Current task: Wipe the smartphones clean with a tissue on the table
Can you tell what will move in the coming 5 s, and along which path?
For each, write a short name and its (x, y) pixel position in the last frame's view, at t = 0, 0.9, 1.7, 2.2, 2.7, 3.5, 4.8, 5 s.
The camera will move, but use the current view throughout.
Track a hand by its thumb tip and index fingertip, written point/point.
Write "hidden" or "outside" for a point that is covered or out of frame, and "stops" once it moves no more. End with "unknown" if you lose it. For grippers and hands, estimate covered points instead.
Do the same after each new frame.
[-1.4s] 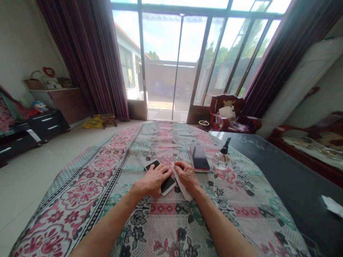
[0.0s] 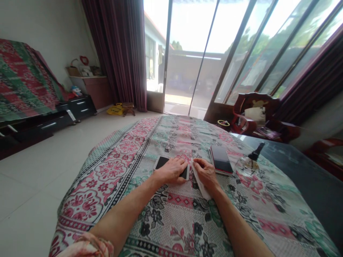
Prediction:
white smartphone: (172, 168) (175, 156) (175, 157) (178, 161) (176, 159) (177, 161) (176, 162) (173, 160)
white tissue: (202, 185) (203, 185) (199, 189) (199, 188) (198, 189) (197, 190) (195, 191) (193, 192)
left hand: (185, 181)/(189, 166) (180, 165)/(184, 152) (180, 165)/(184, 152) (180, 169)/(187, 156) (180, 167)/(184, 154) (181, 169)/(185, 155) (179, 171)/(184, 158) (178, 168)/(179, 154)
right hand: (194, 162)/(193, 161) (195, 159)/(192, 157) (190, 160)/(185, 160) (192, 160)/(189, 159) (190, 161)/(186, 161) (190, 162)/(187, 162) (189, 165)/(185, 165) (187, 167)/(183, 167)

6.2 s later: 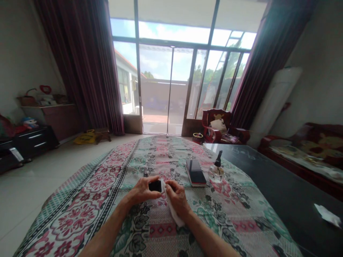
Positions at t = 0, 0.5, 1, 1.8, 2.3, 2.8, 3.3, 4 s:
white smartphone: (155, 186) (158, 187) (153, 185) (158, 191) (154, 193) (154, 190) (154, 190) (165, 181)
white tissue: (174, 211) (175, 208) (173, 213) (179, 206) (194, 224) stops
left hand: (160, 194)/(161, 177) (162, 197)/(165, 180) (159, 193)/(158, 176) (162, 202)/(167, 184) (148, 191)/(156, 175) (140, 180)/(141, 173) (151, 185)/(152, 180) (163, 175)/(163, 172)
right hand: (166, 185)/(163, 186) (168, 182)/(165, 184) (165, 187)/(162, 188) (172, 180)/(169, 181) (171, 189)/(170, 190) (164, 196)/(162, 192) (164, 196)/(160, 189) (160, 197)/(167, 177)

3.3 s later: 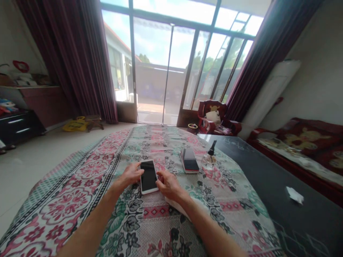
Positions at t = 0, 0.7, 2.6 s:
white smartphone: (148, 176) (160, 168) (187, 158)
stack of smartphones: (189, 161) (189, 161) (188, 169)
left hand: (146, 172)/(147, 167) (158, 162)/(158, 160) (186, 157)/(185, 159)
right hand: (158, 182)/(154, 176) (155, 183)/(162, 165) (194, 161)/(191, 159)

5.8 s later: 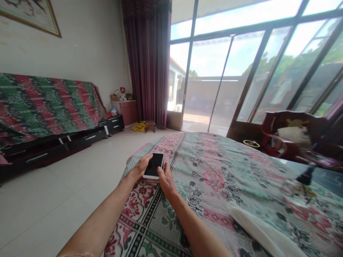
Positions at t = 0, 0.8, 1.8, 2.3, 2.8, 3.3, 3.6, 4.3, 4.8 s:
white tissue: (263, 233) (263, 233) (263, 233) (264, 236) (240, 185) (235, 190) (237, 192) (235, 186) (242, 189)
left hand: (153, 155)/(155, 155) (159, 153)/(162, 155) (175, 151)/(177, 149) (238, 191)/(241, 191) (230, 171)/(234, 177) (234, 177)/(229, 181) (236, 178)/(232, 184) (238, 176)/(236, 175) (251, 187)/(250, 188)
right hand: (159, 168)/(160, 160) (157, 168)/(163, 160) (204, 173)/(197, 171) (275, 233)/(281, 243) (243, 186)/(236, 188) (242, 183)/(234, 181) (241, 186)/(235, 185) (240, 183)/(238, 179) (248, 179)/(245, 176)

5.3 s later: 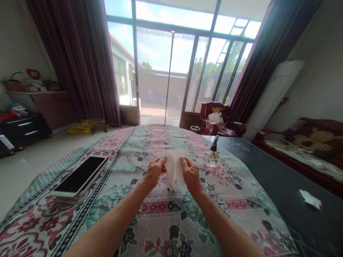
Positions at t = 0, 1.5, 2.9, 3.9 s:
white tissue: (174, 170) (170, 180) stops
left hand: (168, 157)/(169, 160) (162, 162)/(160, 166) (156, 164)/(158, 159) (156, 164)/(154, 169)
right hand: (181, 159)/(176, 160) (179, 161)/(181, 159) (179, 166)/(178, 160) (176, 171)/(178, 170)

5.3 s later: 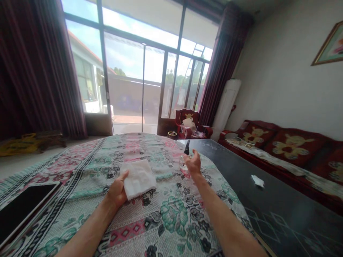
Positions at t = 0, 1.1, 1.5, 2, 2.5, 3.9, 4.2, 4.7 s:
white tissue: (138, 178) (141, 188) (141, 191) (140, 192) (138, 193) stops
clear spray bottle with black nozzle: (185, 158) (180, 166) (178, 167) (170, 196) (180, 206) (177, 206) (161, 214) (169, 208)
left hand: (132, 171)/(138, 168) (133, 177)/(133, 168) (127, 173)/(130, 174) stops
right hand: (185, 154)/(191, 149) (176, 156)/(178, 156) (174, 158)/(173, 154) (159, 189)/(153, 185) (164, 197)/(161, 192) (160, 184)/(162, 191) (144, 193)/(146, 199) (154, 188)/(156, 194)

